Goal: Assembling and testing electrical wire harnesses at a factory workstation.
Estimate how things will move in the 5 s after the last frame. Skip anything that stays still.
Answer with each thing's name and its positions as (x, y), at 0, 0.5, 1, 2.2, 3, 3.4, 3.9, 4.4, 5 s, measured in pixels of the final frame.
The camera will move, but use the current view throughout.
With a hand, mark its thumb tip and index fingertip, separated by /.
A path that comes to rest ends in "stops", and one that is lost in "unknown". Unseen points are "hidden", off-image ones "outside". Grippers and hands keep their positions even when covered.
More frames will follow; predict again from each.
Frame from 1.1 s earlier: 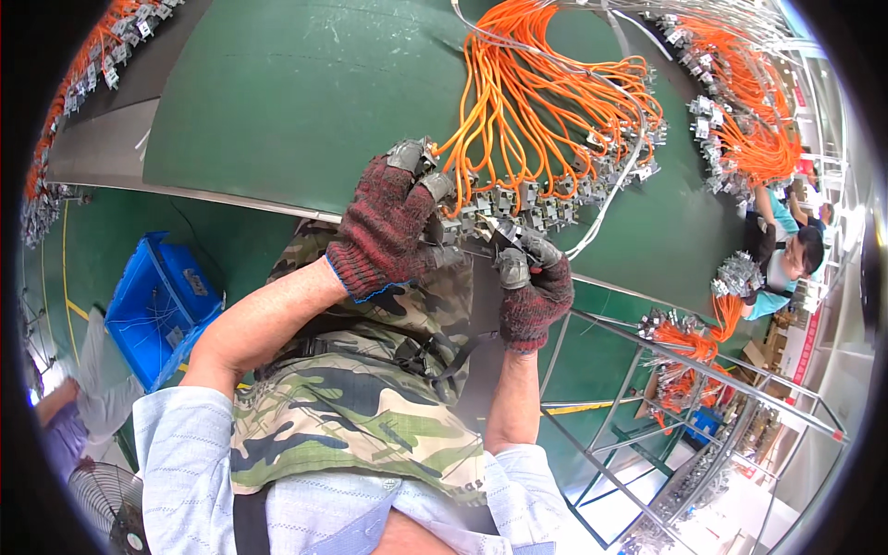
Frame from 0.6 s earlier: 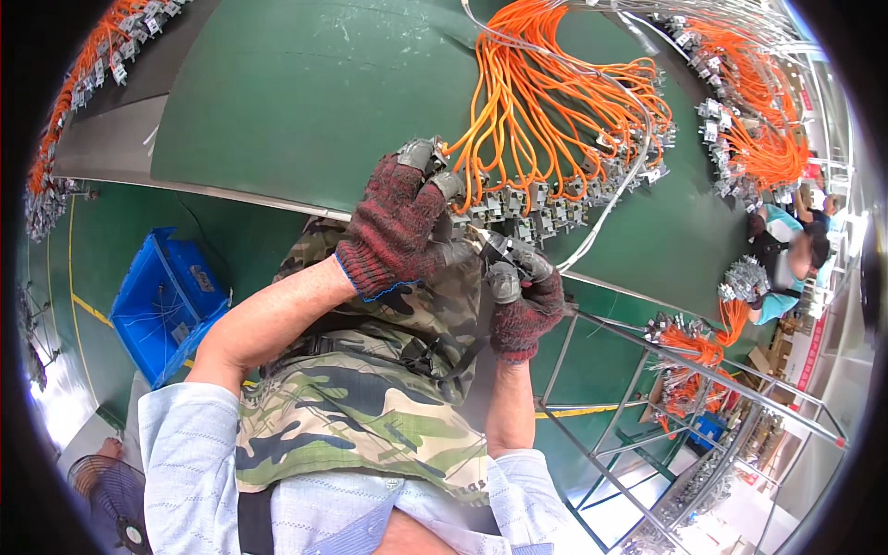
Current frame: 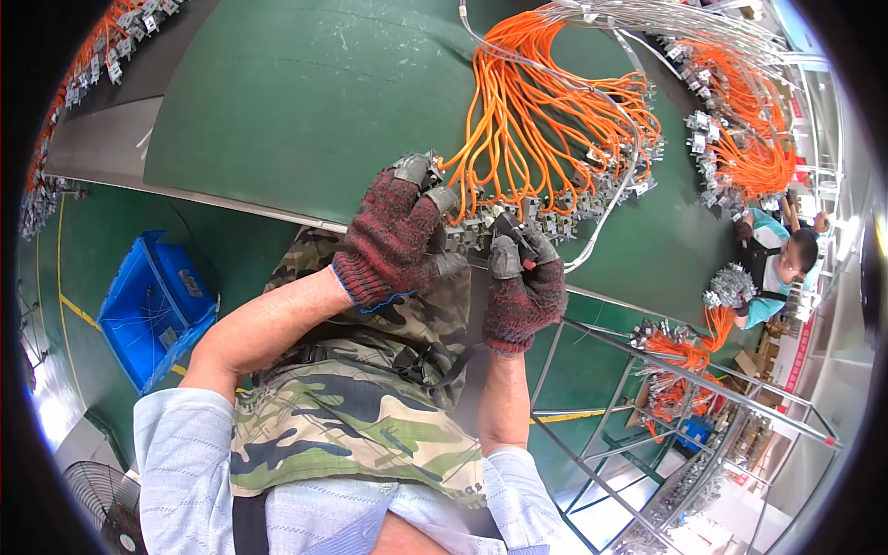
orange wire harness bundle: (548, 122) (545, 118) (561, 128) (569, 124) (584, 125) (588, 121) (592, 119) (593, 99) (593, 101)
test clip probe with white cable: (511, 233) (497, 234) (551, 234) (530, 252) (521, 236) (622, 259) (322, 104) (305, 154) (305, 154)
left hand: (438, 244)/(449, 190) (439, 247)/(447, 191) (462, 241)/(490, 175) (476, 229)/(498, 170) (493, 213)/(512, 173) (486, 226)/(502, 176) (465, 200)/(489, 185) (479, 213)/(504, 179) (463, 214)/(494, 176)
right hand: (501, 243)/(521, 230) (486, 242)/(509, 226) (543, 241)/(561, 230) (521, 256)/(543, 241) (513, 244)/(535, 232) (635, 254)/(636, 246) (316, 147)/(296, 131) (541, 50)/(569, 47) (519, 2)/(523, 15)

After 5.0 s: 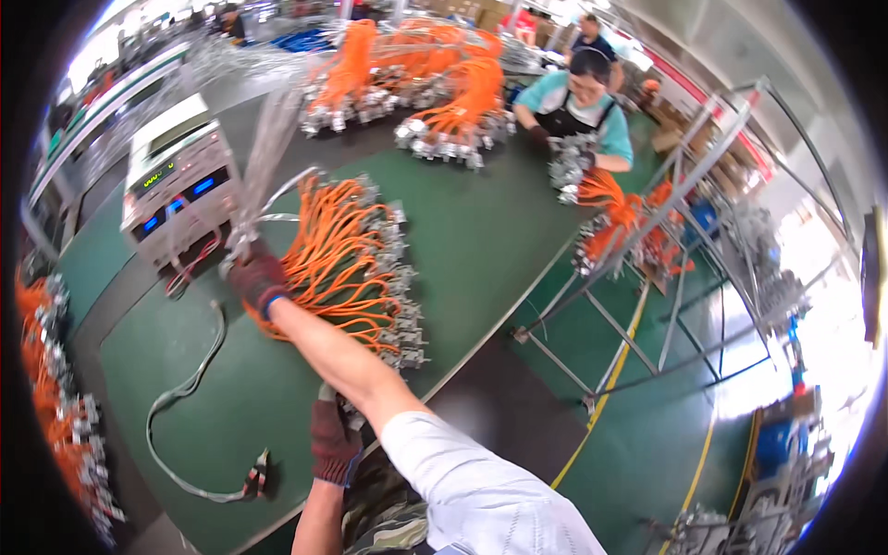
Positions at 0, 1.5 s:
orange wire harness bundle: (322, 264) (503, 146)
left hand: (348, 415)/(331, 385) (370, 335)/(359, 309)
right hand: (229, 263)/(242, 261) (485, 107)/(476, 103)

